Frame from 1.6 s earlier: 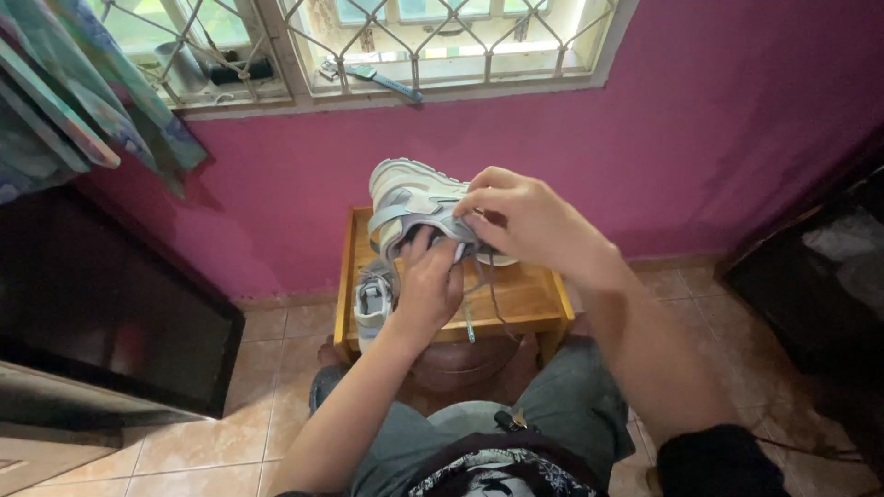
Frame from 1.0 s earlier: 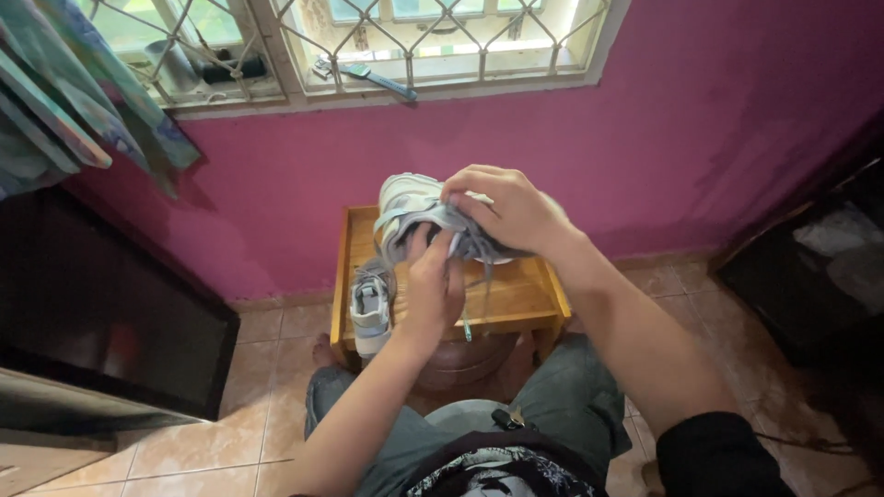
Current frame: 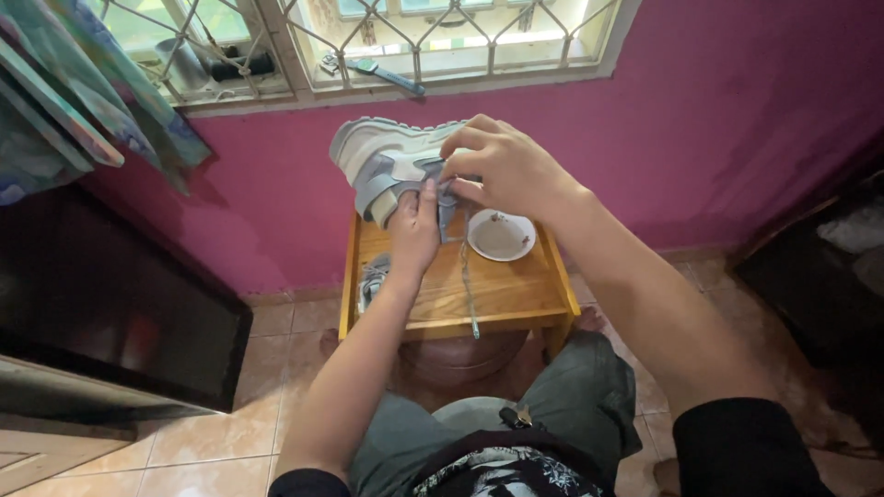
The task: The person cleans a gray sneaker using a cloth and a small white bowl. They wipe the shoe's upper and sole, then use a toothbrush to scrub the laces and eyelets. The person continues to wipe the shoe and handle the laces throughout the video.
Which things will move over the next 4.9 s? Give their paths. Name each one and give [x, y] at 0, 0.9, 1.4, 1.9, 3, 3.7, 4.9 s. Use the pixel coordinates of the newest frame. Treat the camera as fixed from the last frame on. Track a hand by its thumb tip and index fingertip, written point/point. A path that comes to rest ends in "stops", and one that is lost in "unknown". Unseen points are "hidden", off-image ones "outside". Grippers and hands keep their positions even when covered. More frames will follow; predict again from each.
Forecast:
gray and white sneaker: [417, 171] [404, 171] [411, 176] [422, 183] [421, 184] [432, 206] [479, 254]
left hand: [432, 176]/[435, 189] [424, 177]/[432, 192] [441, 188]/[442, 214] [444, 196]/[444, 227] [445, 204]/[448, 231] [450, 208]/[448, 238] [478, 273]/[461, 254]
right hand: [452, 184]/[448, 178] [453, 137]/[453, 134] [459, 209]/[459, 206] [487, 202]/[438, 135] [503, 128]/[499, 127] [466, 239]/[466, 236] [485, 247]/[485, 237]

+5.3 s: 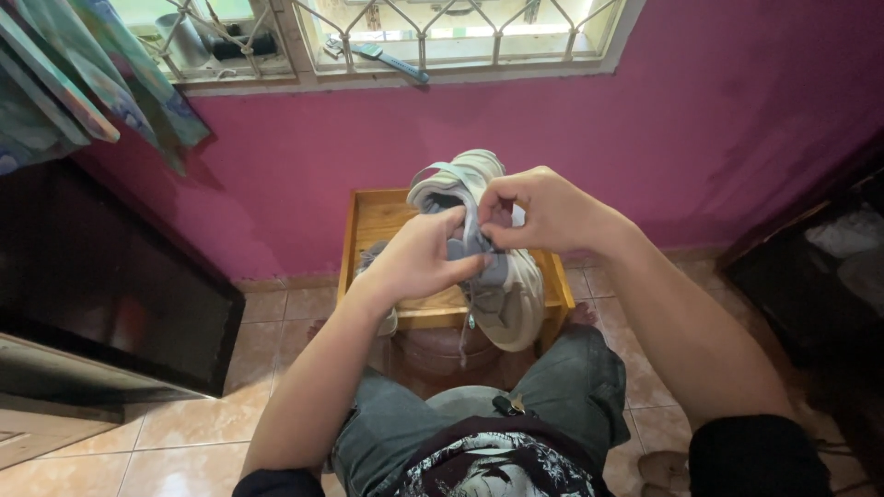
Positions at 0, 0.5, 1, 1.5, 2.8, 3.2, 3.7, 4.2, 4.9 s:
gray and white sneaker: [483, 251] [486, 263] [476, 253] [481, 267] [440, 176] [435, 179] [439, 190] [450, 202] [454, 205]
left hand: [489, 263]/[469, 241] [478, 245]/[469, 247] [474, 257]/[463, 245] [481, 276]/[474, 233] [428, 206]/[412, 194] [406, 202]/[399, 198] [408, 208]/[404, 206] [414, 224]/[411, 221] [421, 230]/[419, 229]
right hand: [485, 240]/[485, 226] [482, 238]/[482, 230] [482, 238]/[485, 231] [481, 238]/[479, 227] [467, 224]/[464, 227] [495, 307]/[480, 264] [519, 304]/[516, 276] [511, 305]/[530, 269] [478, 325]/[478, 297]

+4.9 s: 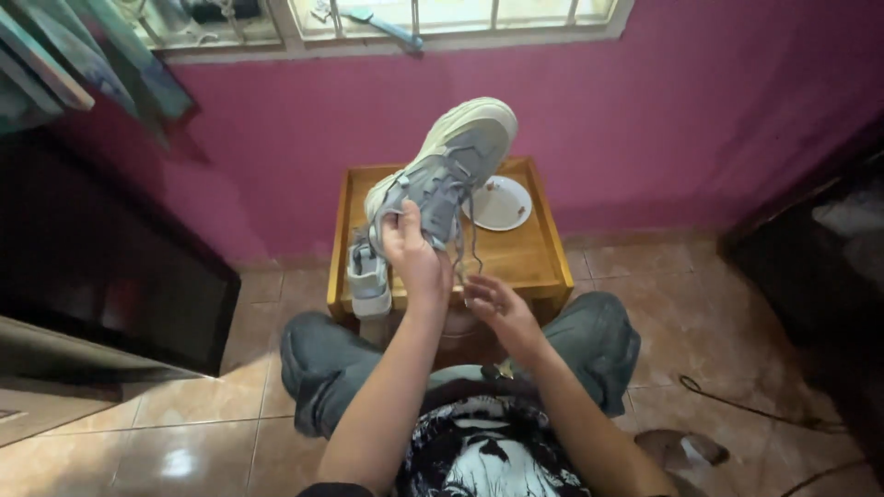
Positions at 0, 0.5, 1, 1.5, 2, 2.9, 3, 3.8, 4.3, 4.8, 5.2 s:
gray and white sneaker: [442, 173] [459, 169] [464, 167] [438, 162] [425, 173] [415, 170] [418, 169] [410, 173] [410, 173] [407, 172] [403, 169]
left hand: [407, 199]/[405, 199] [426, 195]/[422, 192] [486, 219]/[434, 180] [439, 208]/[409, 179] [423, 205]/[390, 178] [434, 211]/[388, 176] [433, 211]/[389, 172] [411, 208]/[376, 169] [414, 211]/[375, 172] [408, 211]/[374, 173] [408, 209]/[366, 169]
right hand: [470, 301]/[471, 273] [479, 224]/[480, 209] [474, 214]/[488, 198] [462, 191]/[472, 154] [458, 178]/[457, 164] [451, 201]/[453, 198] [454, 202]/[455, 200] [441, 202]/[446, 195] [450, 189]/[454, 192] [444, 203]/[446, 198] [460, 193]/[452, 219]

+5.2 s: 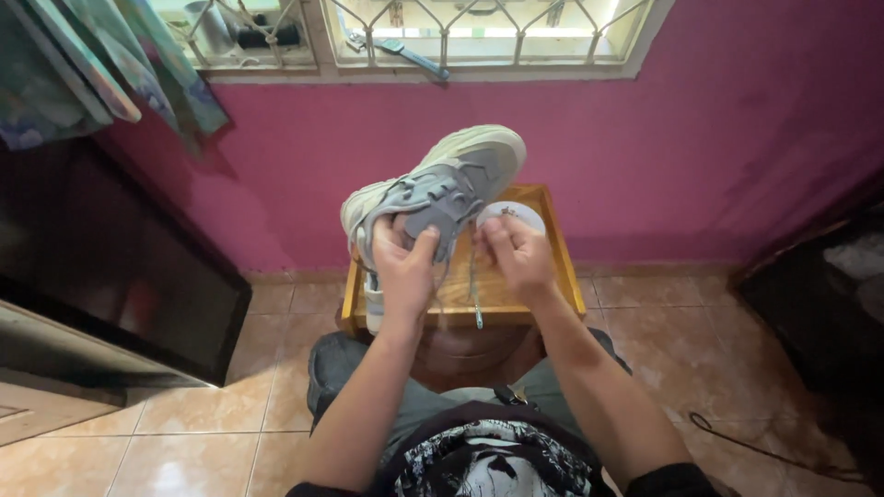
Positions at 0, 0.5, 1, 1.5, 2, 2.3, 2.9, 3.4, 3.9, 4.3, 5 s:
gray and white sneaker: [434, 193] [438, 203] [450, 196] [451, 179] [430, 199] [435, 256] [424, 269] [465, 287] [458, 286] [423, 271] [421, 270]
left hand: [436, 231]/[398, 191] [443, 240]/[410, 201] [453, 236]/[421, 196] [455, 214]/[419, 179] [429, 234]/[392, 202] [428, 293]/[396, 262] [419, 297]/[391, 274] [465, 314]/[442, 292] [454, 312]/[429, 289] [424, 298]/[397, 279] [422, 298]/[393, 269]
right hand: [487, 218]/[476, 243] [521, 195]/[517, 192] [496, 209]/[492, 234] [484, 198]/[486, 199] [513, 202]/[540, 192] [463, 299]/[465, 287] [538, 256]/[537, 257] [490, 311]/[499, 301] [546, 254]/[548, 259] [500, 277]/[503, 231] [461, 264]/[468, 269]

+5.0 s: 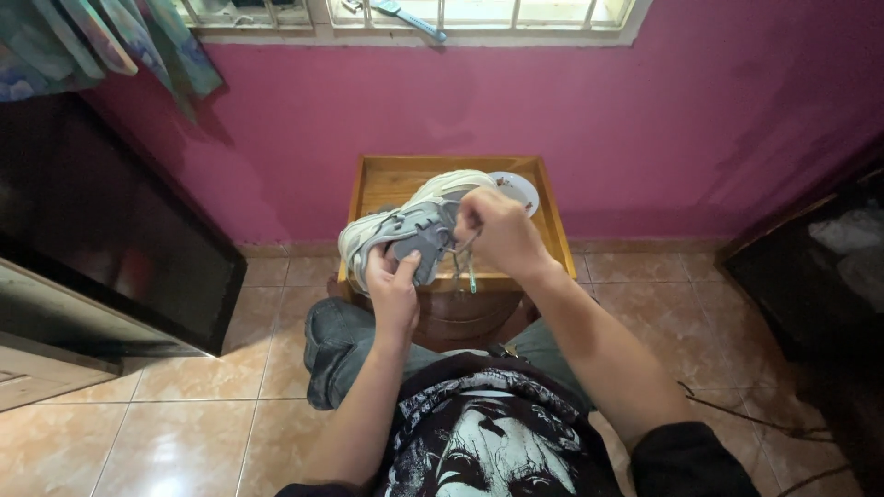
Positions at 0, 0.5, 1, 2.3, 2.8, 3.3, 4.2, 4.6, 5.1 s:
gray and white sneaker: [417, 224] [407, 223] [396, 217] [429, 191] [434, 207] [441, 165] [427, 122] [446, 130] [432, 114]
left hand: [419, 251]/[390, 223] [406, 247]/[381, 222] [400, 245]/[371, 220] [423, 225]/[408, 208] [426, 231]/[412, 217] [436, 189]/[421, 173] [425, 141]/[398, 124] [439, 147]/[415, 130] [431, 135]/[405, 118]
right hand: [457, 219]/[463, 222] [437, 243]/[431, 221] [427, 218]/[428, 210] unknown

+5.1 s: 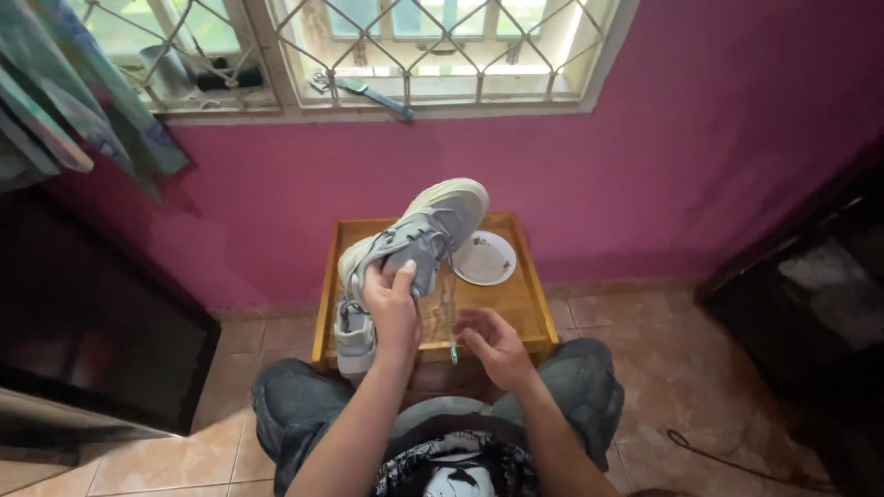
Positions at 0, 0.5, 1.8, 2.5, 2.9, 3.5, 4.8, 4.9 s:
gray and white sneaker: [417, 239] [417, 250] [409, 245] [407, 273] [403, 289] [430, 306] [440, 309] [439, 309]
left hand: [418, 263]/[390, 243] [421, 261]/[397, 237] [381, 291]/[364, 268] [404, 310]/[374, 279] [385, 316]/[360, 293] [434, 332]/[409, 305] [445, 340]/[424, 312] [453, 339]/[430, 313]
right hand: [464, 333]/[462, 313] [448, 245]/[446, 241] [453, 293]/[450, 293] [438, 278]/[440, 277] [454, 325]/[452, 310] [461, 338]/[464, 336] [478, 329]/[480, 319] [483, 325]/[484, 318]

